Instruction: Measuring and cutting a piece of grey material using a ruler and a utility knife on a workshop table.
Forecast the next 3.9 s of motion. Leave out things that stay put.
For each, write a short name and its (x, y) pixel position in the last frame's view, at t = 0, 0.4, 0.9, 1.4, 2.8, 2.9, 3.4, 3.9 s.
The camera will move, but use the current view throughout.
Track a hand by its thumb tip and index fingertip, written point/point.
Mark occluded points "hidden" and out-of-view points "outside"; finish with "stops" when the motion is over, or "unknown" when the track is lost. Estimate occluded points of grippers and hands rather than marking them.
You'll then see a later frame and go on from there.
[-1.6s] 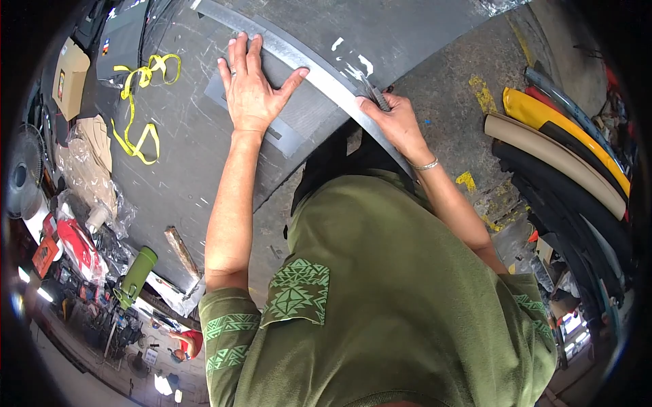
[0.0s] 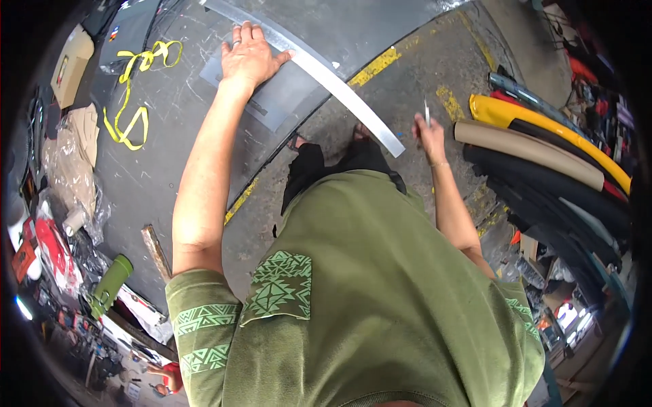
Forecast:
long metal ruler: (320, 71) (299, 75) (293, 77) (309, 78) (308, 78) (309, 78) (310, 78) (318, 81)
utility knife: (427, 116) (430, 155) (418, 112) (348, 71) (348, 73) (349, 73) (353, 75) (297, 34)
left hand: (293, 53)/(256, 24) (278, 57)/(241, 28) (272, 60)/(235, 31) (281, 64)/(243, 33) unknown
right hand: (419, 114)/(417, 125) (426, 155)/(425, 162) (414, 117)/(414, 123) (338, 80)/(336, 88) (333, 84)/(339, 90) (333, 84)/(339, 89) (340, 82)/(348, 86) (314, 43)/(301, 19)

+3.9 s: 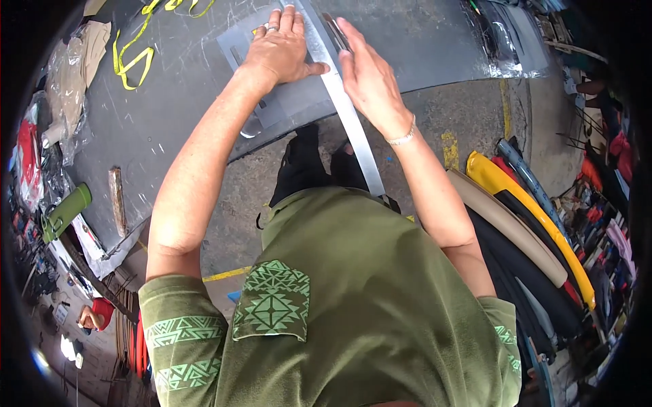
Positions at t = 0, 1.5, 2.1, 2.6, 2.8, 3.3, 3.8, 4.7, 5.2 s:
utility knife: (337, 36) (323, 28) (331, 56) (350, 88) (353, 90) (441, 88) (354, 50) (340, 58) (336, 61)
right hand: (350, 52)/(349, 22) (336, 39)/(329, 13) (346, 68)/(342, 45) (363, 110)/(356, 76) (364, 110)/(360, 76) (439, 98)/(447, 74) outside outside/(311, 3) outside

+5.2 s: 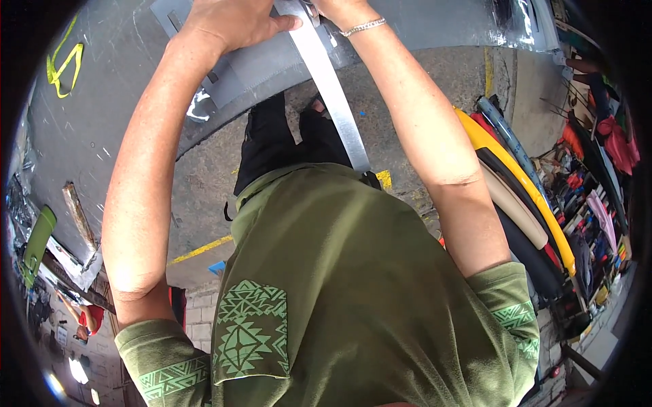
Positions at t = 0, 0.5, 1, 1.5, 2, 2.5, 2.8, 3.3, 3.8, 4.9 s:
long metal ruler: (312, 53) (317, 52) (322, 50) (304, 34) (290, 19) (298, 2) (362, 0) (392, 10) outside (295, 33)
utility knife: (313, 12) (318, 15) (313, 1) (459, 52) (403, 109) (366, 91) (412, 119) (410, 110) (433, 106) (359, 104)
grey sheet with colourful flag patch: (244, 45) (244, 45) (244, 45) (244, 45) (244, 45) (233, 38) (236, 30) outside stops

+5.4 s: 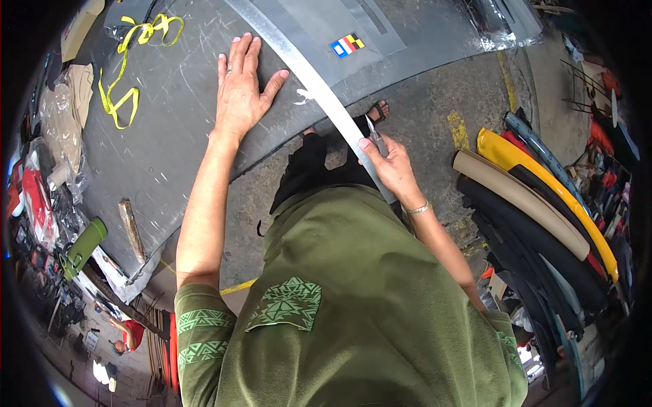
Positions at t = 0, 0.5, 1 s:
utility knife: (377, 138) (375, 121) (366, 116)
right hand: (363, 141)/(364, 146) (361, 120)/(374, 111) (353, 121)/(361, 116)

